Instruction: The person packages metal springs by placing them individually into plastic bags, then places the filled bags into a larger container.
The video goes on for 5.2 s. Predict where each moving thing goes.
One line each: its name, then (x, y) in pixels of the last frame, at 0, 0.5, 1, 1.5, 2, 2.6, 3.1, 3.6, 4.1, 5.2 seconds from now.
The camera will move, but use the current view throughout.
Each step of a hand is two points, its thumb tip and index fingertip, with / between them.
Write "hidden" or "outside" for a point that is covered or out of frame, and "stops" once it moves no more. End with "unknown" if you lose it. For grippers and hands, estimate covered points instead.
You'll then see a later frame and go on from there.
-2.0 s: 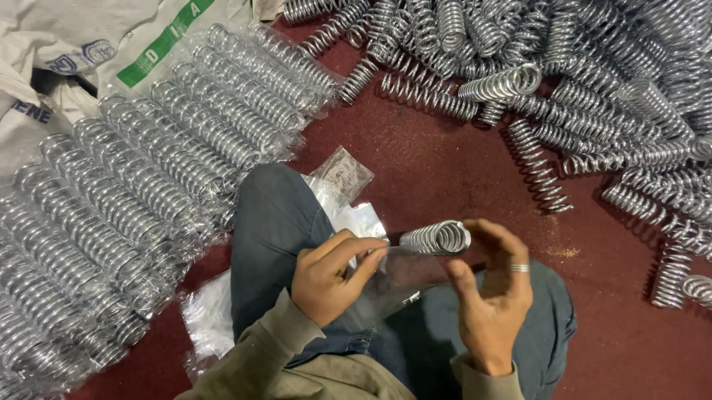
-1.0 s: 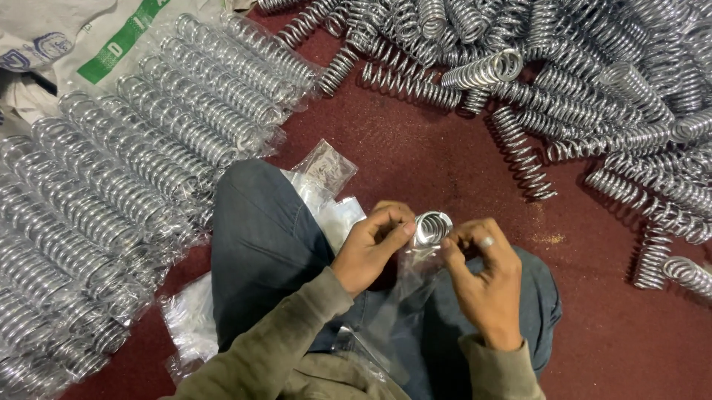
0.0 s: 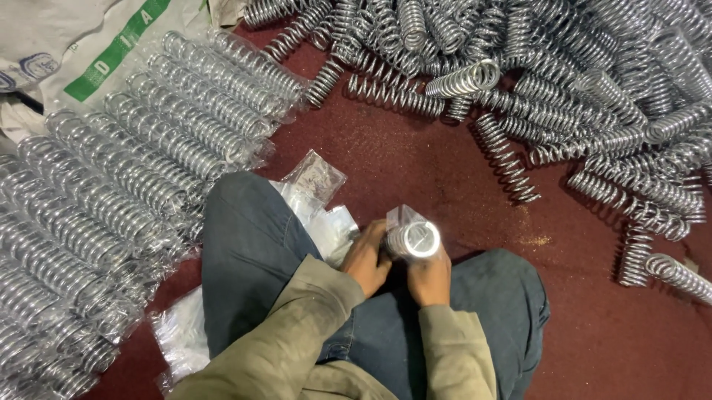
silver coil spring: (413, 240) (388, 216) (408, 298) (384, 277) (183, 170) (145, 140) stops
clear plastic bag: (411, 236) (392, 208) (408, 297) (386, 276) (185, 169) (145, 140) stops
stack of empty plastic bags: (320, 217) (320, 217) (320, 217) (320, 217) (320, 217) (328, 235) (324, 199) (334, 186) (336, 210) (336, 215)
left hand: (387, 251)/(390, 228) (390, 264)/(374, 230) (425, 291)/(418, 299) (391, 304)/(382, 271) (200, 197)/(181, 148) (195, 334)/(178, 321) (228, 321)/(208, 298) (220, 314)/(208, 292) (201, 313)/(201, 289) (198, 313)/(194, 287)
right hand: (412, 257)/(417, 237) (387, 277)/(398, 232) (397, 298)/(402, 297) (389, 295)/(393, 264) (355, 315)/(350, 298) (345, 277)/(353, 239) (334, 237)/(326, 208) (313, 228)/(276, 184) (285, 242)/(282, 203) (337, 272)/(311, 256)

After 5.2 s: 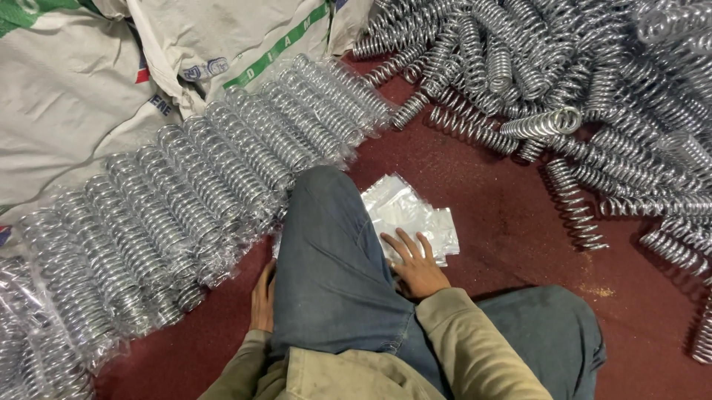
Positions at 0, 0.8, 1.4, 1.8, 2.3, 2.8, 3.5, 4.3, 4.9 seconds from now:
stack of empty plastic bags: (407, 222) (388, 207) (380, 202) (385, 202) (386, 201) (387, 198) (447, 167) (443, 165) (453, 157)
left hand: (274, 282)/(273, 260) (274, 283)/(279, 260) (287, 284)/(285, 265) (283, 281)/(279, 261) (280, 281)/(278, 262) (245, 277)/(234, 278) (249, 249)/(230, 251) (304, 281)/(298, 272) (323, 273)/(308, 267)
right hand: (397, 276)/(377, 254) (393, 210)/(427, 193) (383, 212)/(414, 200) (387, 216)/(412, 202) (388, 218)/(412, 210) (390, 221)/(407, 211) (458, 213)/(469, 197) (442, 206)/(470, 199) (446, 202)/(467, 199)

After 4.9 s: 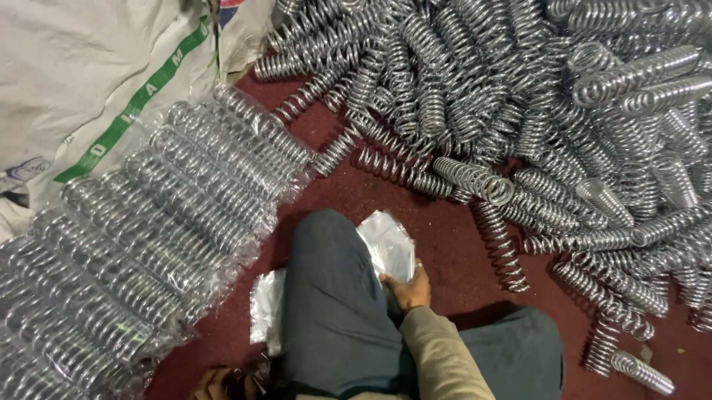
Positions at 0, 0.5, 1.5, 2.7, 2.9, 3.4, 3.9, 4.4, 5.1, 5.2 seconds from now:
stack of empty plastic bags: (387, 248) (407, 247) (434, 267) stops
silver coil spring: (474, 180) (474, 180) (474, 180) (474, 180) (481, 185) (484, 271) (494, 271) stops
clear plastic bag: hidden (249, 351) (351, 303) (421, 213) (428, 188) (405, 301) (455, 374) (443, 366) (513, 377) (511, 376)
left hand: (251, 370)/(232, 365) (241, 359)/(216, 346) (332, 308)/(325, 309) (399, 250)/(404, 245) (406, 242)/(403, 237) (418, 293)/(403, 260) (456, 371)/(458, 357) outside/(395, 380) (528, 363)/(519, 351) (519, 354)/(511, 355)
right hand: (382, 271)/(404, 260) (385, 267)/(414, 249) (651, 326)/(683, 298) (522, 273)/(550, 248) (494, 220)/(524, 187) (501, 288)/(513, 261) (533, 392)/(523, 357) (508, 355)/(494, 345) (526, 348)/(528, 354) (533, 348)/(532, 355)

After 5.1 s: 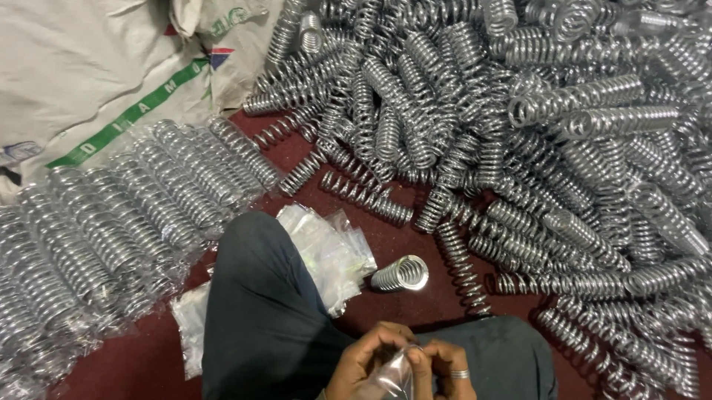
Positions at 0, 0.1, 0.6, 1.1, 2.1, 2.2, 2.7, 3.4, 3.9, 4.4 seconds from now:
clear plastic bag: (392, 378) (393, 378) (397, 325) (384, 217) (357, 348) (355, 362) (387, 336) (412, 328) (347, 316) (357, 309)
left hand: (402, 357)/(402, 349) (400, 350)/(398, 356) (394, 271)/(397, 280) (385, 256)/(389, 262) (394, 289)/(441, 300) (409, 312)/(434, 316) (394, 259)/(394, 269) (398, 249)/(402, 258) (380, 246)/(379, 255) (383, 248)/(385, 260)
right hand: (413, 347)/(420, 358) (422, 349)/(425, 360) (425, 288)/(420, 289) (416, 264)/(409, 268) (487, 322)/(475, 327) (475, 320)/(466, 326) (430, 268)/(427, 270) (423, 249)/(431, 249) (417, 249)/(422, 250) (410, 258)/(420, 253)

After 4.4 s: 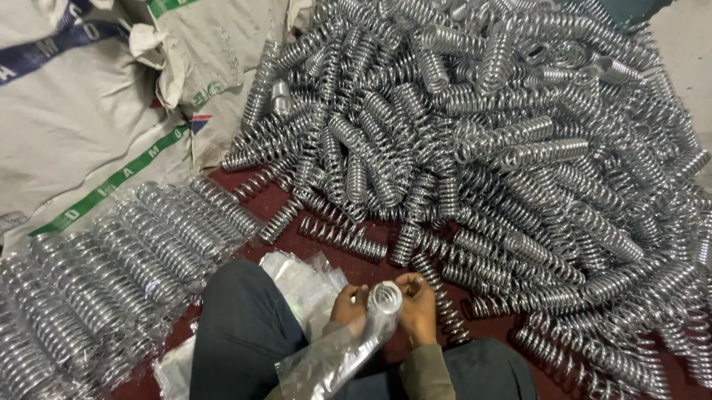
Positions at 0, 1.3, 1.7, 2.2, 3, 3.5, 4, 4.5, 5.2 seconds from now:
silver coil spring: (384, 300) (382, 309) (391, 285) (379, 338) (315, 297) (116, 265) (107, 261) stops
clear plastic bag: (345, 347) (385, 308) (393, 284) (380, 340) (323, 304) (117, 264) (107, 261) stops
silver coil spring: (442, 298) (442, 298) (442, 298) (442, 298) (442, 298) (442, 298) (385, 318) (385, 325) (385, 325)
clear plastic bag: hidden hidden hidden hidden hidden hidden hidden (322, 245) outside
left hand: (364, 285)/(368, 297) (346, 323)/(353, 305) (385, 321)/(375, 300) (385, 357)/(387, 319) (320, 312)/(336, 293) (167, 317)/(160, 271) (316, 272)/(302, 256) (308, 244)/(320, 235) (392, 378)/(395, 389)
right hand: (390, 291)/(398, 284) (390, 324)/(392, 308) (374, 343)/(381, 320) (399, 331)/(396, 313) (406, 360)/(423, 319) (431, 347)/(441, 334) (374, 302)/(391, 301) (361, 303)/(385, 275) (420, 362)/(421, 374)

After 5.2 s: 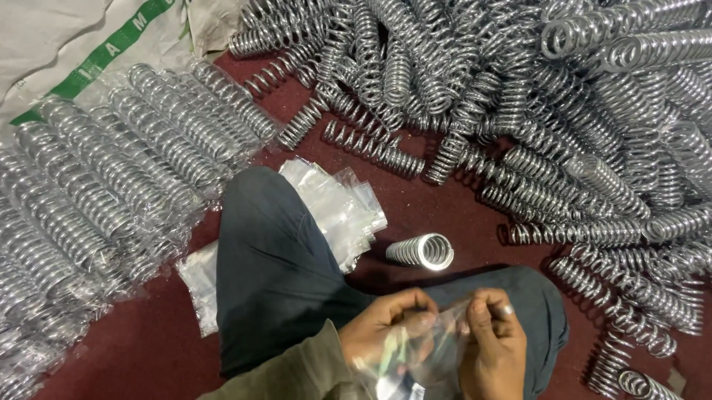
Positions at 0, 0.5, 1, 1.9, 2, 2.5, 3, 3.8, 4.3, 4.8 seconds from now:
silver coil spring: (421, 251) (421, 251) (420, 249) (412, 232) (419, 252) (419, 284) (355, 232) (126, 130) stops
clear plastic bag: (409, 356) (444, 301) (416, 254) (413, 229) (420, 253) (420, 285) (355, 232) (126, 130) stops
silver coil spring: (525, 207) (525, 207) (525, 207) (525, 207) (525, 207) (525, 207) (525, 207) (525, 207) (514, 196) (503, 191)
left hand: (432, 314)/(434, 323) (423, 235)/(422, 243) (394, 232)/(389, 239) (416, 266)/(400, 239) (417, 290)/(408, 239) (464, 313)/(462, 319) (366, 234)/(379, 227) (291, 209)/(279, 191) (341, 188)/(328, 168) (321, 182)/(325, 182)
right hand: (466, 300)/(465, 311) (455, 240)/(454, 247) (403, 258)/(405, 253) (399, 285)/(424, 241) (434, 269)/(435, 247) (454, 310)/(466, 288) (440, 301)/(448, 282) (453, 185)/(476, 173) (439, 185)/(481, 164) (439, 205)/(477, 174)

